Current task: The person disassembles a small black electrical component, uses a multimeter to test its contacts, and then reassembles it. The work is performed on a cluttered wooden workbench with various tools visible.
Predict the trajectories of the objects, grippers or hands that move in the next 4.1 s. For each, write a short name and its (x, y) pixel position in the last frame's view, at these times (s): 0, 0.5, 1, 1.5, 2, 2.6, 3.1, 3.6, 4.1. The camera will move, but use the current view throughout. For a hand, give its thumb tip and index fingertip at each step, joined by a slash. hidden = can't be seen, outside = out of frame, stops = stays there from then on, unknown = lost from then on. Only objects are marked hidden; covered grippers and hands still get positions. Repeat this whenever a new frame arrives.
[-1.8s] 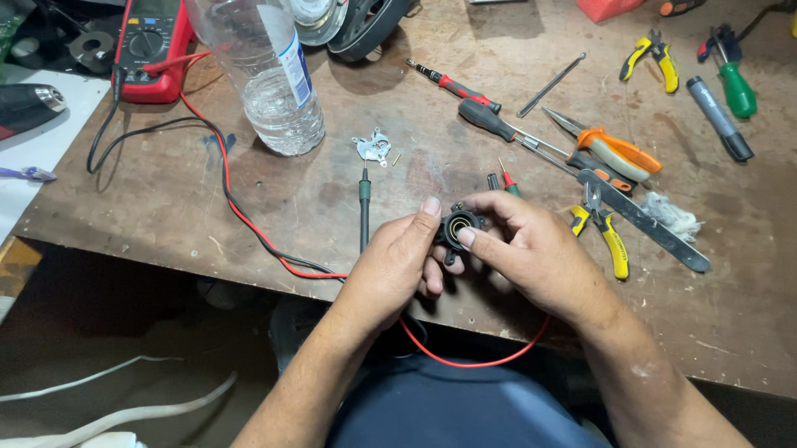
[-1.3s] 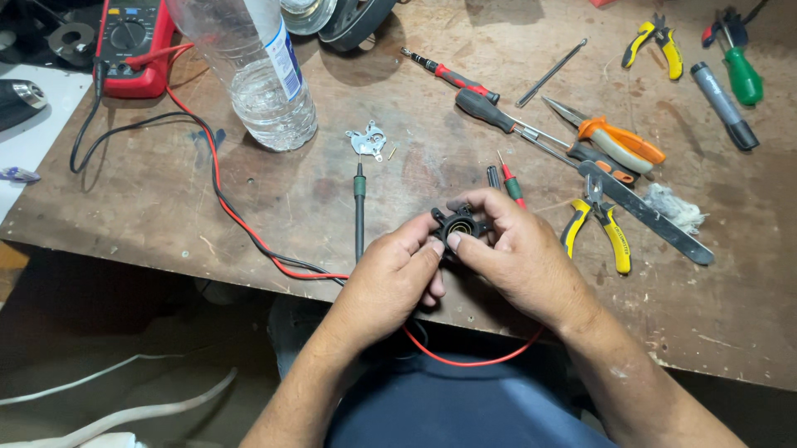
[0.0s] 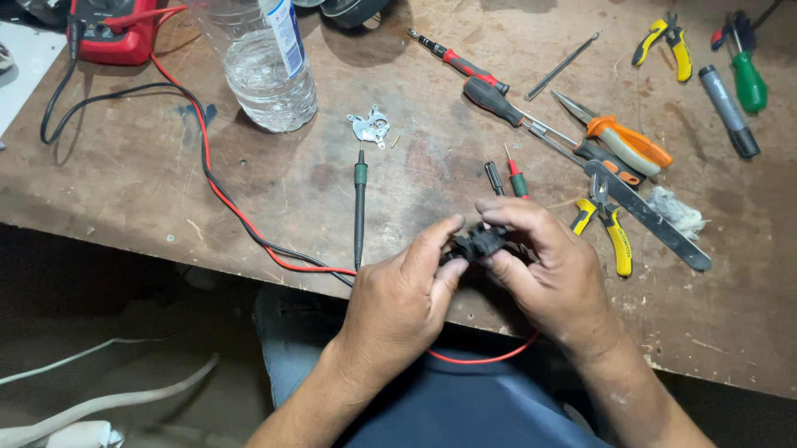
small black electrical component: (478, 243) (466, 246) (463, 251) (459, 261) (446, 260) stops
small thin black screwdriver: (496, 180) (496, 180) (496, 180) (496, 180) (496, 180) (496, 180) (488, 177) (543, 246) (526, 246)
left hand: (461, 267)/(452, 220) (460, 273)/(451, 247) (445, 275)/(440, 234) (447, 271)/(462, 266) (434, 279)/(431, 279) (430, 273)/(401, 281) stops
right hand: (485, 252)/(489, 215) (476, 268)/(481, 240) (474, 268)/(480, 249) (481, 275)/(480, 258) (467, 271)/(463, 237) (548, 235)/(538, 208) (502, 208)/(504, 192) (492, 269)/(517, 258) (480, 263)/(473, 271)

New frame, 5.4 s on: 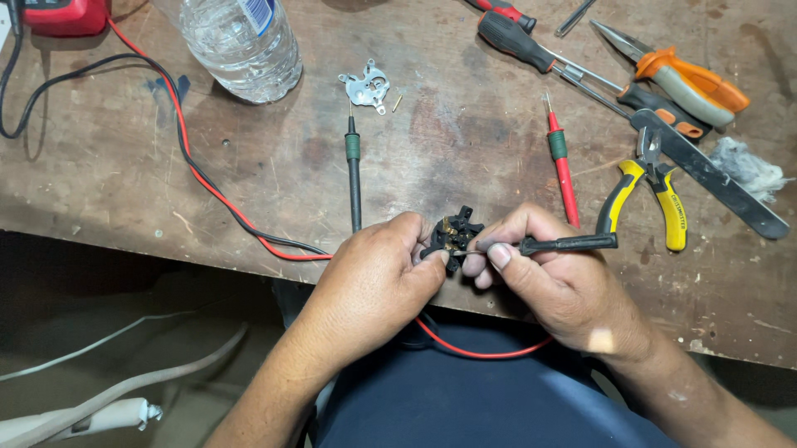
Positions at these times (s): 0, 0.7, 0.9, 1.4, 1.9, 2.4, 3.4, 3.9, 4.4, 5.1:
small thin black screwdriver: (548, 245) (546, 249) (554, 252) (552, 251) (602, 264) (486, 331) (486, 331) (474, 327) (559, 82) (559, 82)
screwdriver with dark grey and orange handle: (660, 111) (660, 111) (660, 111) (660, 111) (660, 111) (660, 111) (660, 111) (660, 111) (652, 90) outside
right hand: (494, 253)/(486, 258) (490, 256)/(486, 265) (499, 259)/(485, 265) (497, 261)/(479, 260) (554, 280)/(534, 241) (528, 286)/(490, 227) (542, 239)/(554, 242) (513, 320)/(499, 314) (639, 127)/(648, 85) outside

